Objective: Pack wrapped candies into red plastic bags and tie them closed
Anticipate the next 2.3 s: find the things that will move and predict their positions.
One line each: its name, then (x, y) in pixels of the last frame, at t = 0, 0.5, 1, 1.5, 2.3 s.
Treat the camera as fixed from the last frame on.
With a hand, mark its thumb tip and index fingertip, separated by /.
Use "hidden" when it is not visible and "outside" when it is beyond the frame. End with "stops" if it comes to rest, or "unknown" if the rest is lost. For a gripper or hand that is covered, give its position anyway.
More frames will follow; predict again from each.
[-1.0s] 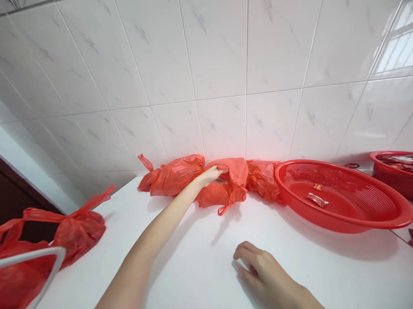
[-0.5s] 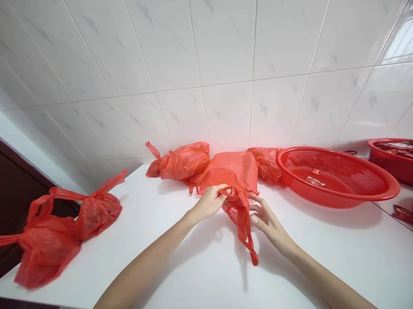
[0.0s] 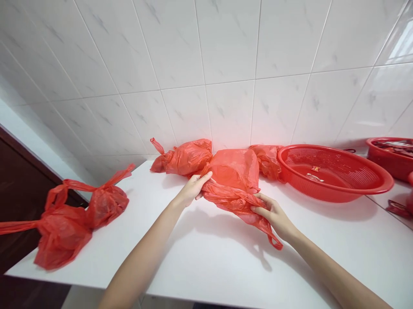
red plastic bag: (234, 199) (231, 193) (237, 198) (249, 205) (239, 207)
left hand: (216, 172)/(209, 187) (205, 181)/(195, 188) (230, 199)/(236, 197) (225, 209)/(225, 205) (217, 204)/(216, 209)
right hand: (251, 205)/(248, 202) (262, 192)/(259, 196) (256, 196)/(255, 202) (265, 189)/(262, 194) (249, 211)/(253, 216)

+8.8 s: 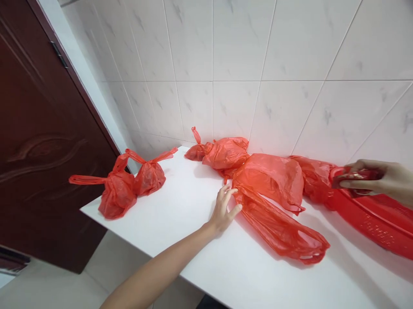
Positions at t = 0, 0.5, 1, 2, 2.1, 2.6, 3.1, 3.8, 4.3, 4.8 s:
red plastic bag: (281, 227) (286, 232) (269, 218) (272, 215) (273, 216) (273, 219) (270, 218) (270, 219) (268, 218) (266, 214)
handful of wrapped candies: (357, 179) (274, 222) (260, 207) (268, 211) stops
left hand: (241, 205)/(239, 192) (242, 206)/(240, 191) (240, 213)/(244, 196) (241, 203)/(237, 188) (242, 202)/(238, 188) (250, 206)/(243, 192) (235, 206)/(237, 193) (240, 201)/(234, 186) (241, 204)/(237, 190) (245, 203)/(240, 190)
right hand: (336, 173)/(348, 177) (265, 235)/(267, 219) (269, 207)/(259, 195) (307, 218)/(312, 204) (303, 219)/(306, 205) (297, 222)/(300, 208) (298, 223)/(301, 207) (294, 226)/(304, 204) (294, 226)/(297, 206) (303, 223)/(301, 204)

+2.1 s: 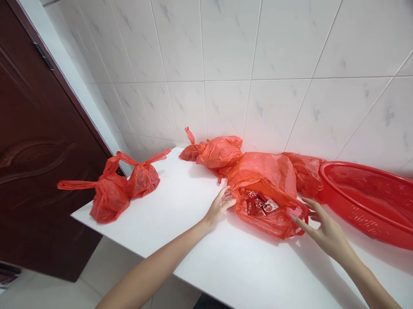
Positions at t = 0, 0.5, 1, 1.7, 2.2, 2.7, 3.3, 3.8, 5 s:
red plastic bag: (266, 212) (266, 215) (263, 214) (263, 215) (261, 214) (259, 211) (273, 201) (264, 225) (262, 219)
left hand: (236, 200)/(232, 187) (243, 204)/(237, 191) (230, 204)/(231, 191) (234, 199)/(228, 185) (235, 202)/(231, 189) (239, 201)/(233, 188) (236, 151)/(232, 146) (272, 137)/(269, 129) (236, 151)/(241, 149)
right hand: (294, 214)/(297, 200) (289, 217)/(292, 203) (290, 218)/(293, 202) (286, 220)/(296, 199) (286, 221)/(289, 202) (294, 217)/(292, 199) (327, 168)/(328, 159) (318, 132)/(319, 126) (292, 188)/(279, 181)

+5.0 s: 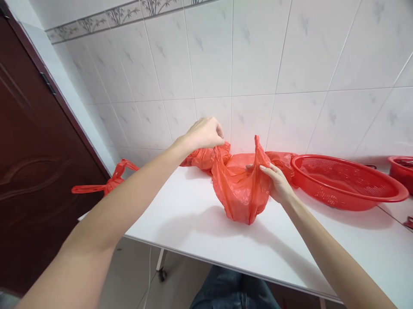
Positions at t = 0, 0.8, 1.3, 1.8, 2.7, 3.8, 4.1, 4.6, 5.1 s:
red plastic bag: (241, 191) (248, 194) (246, 186) (248, 187) (248, 202) (243, 196) (230, 196) (249, 192) (222, 193)
left hand: (219, 146)/(223, 144) (232, 180)/(236, 171) (214, 168)/(213, 170) (228, 162)/(229, 165) (253, 156)/(232, 167) (239, 168)/(234, 170) (226, 176)/(220, 175) (260, 182)/(262, 168) (213, 155)/(213, 153)
right hand: (259, 166)/(252, 165) (263, 175)/(257, 170) (275, 167)/(272, 170) (275, 165)/(268, 169) (240, 169)/(253, 180) (254, 179)/(257, 186) (269, 197)/(272, 208) (263, 172)/(264, 180) (262, 193)/(260, 192)

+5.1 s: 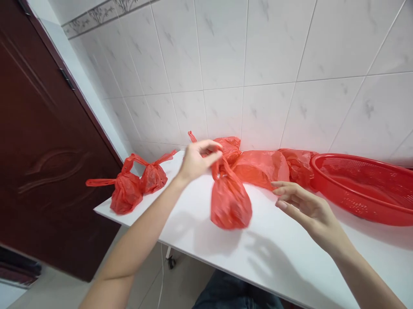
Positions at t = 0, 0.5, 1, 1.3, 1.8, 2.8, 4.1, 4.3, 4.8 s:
red plastic bag: (230, 203) (170, 167) (170, 160) (171, 164) stops
red plastic bag: (261, 167) (261, 167) (261, 167) (262, 169) (274, 169) (246, 196) (257, 224) (258, 224) (264, 205)
left hand: (221, 153)/(222, 151) (168, 157)/(170, 155) (192, 159)/(193, 154) (232, 182)/(234, 178) (243, 172)/(245, 168) (224, 167)/(232, 159) (230, 236)/(220, 232) (229, 239)/(220, 231) (244, 215)/(239, 215)
right hand: (277, 202)/(274, 199) (286, 221)/(282, 223) (281, 224)/(293, 237) (278, 225)/(280, 231) (291, 213)/(292, 196) (268, 220)/(261, 224) (274, 244)/(265, 223) (286, 243)/(266, 213) (323, 170)/(317, 171)

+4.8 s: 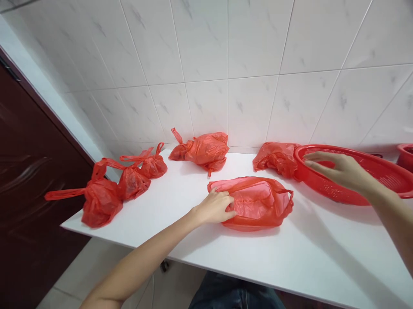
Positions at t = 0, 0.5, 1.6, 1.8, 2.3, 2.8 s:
red plastic bag: (253, 203) (255, 203) (248, 205) (250, 204) (242, 206) (246, 207)
few wrapped candies: hidden (330, 189) (339, 175) (328, 160) (234, 208) (234, 208)
red plastic colander basket: (355, 175) (363, 179) (345, 173) stops
left hand: (234, 213)/(229, 214) (233, 196)/(232, 202) (214, 193)/(216, 192) (217, 194)/(219, 190) (218, 197)/(221, 191) (225, 206)/(229, 191)
right hand: (306, 163)/(300, 163) (320, 187)/(333, 184) (328, 171)/(333, 175) (311, 158)/(316, 160) (254, 190)/(253, 191) (274, 206)/(270, 202)

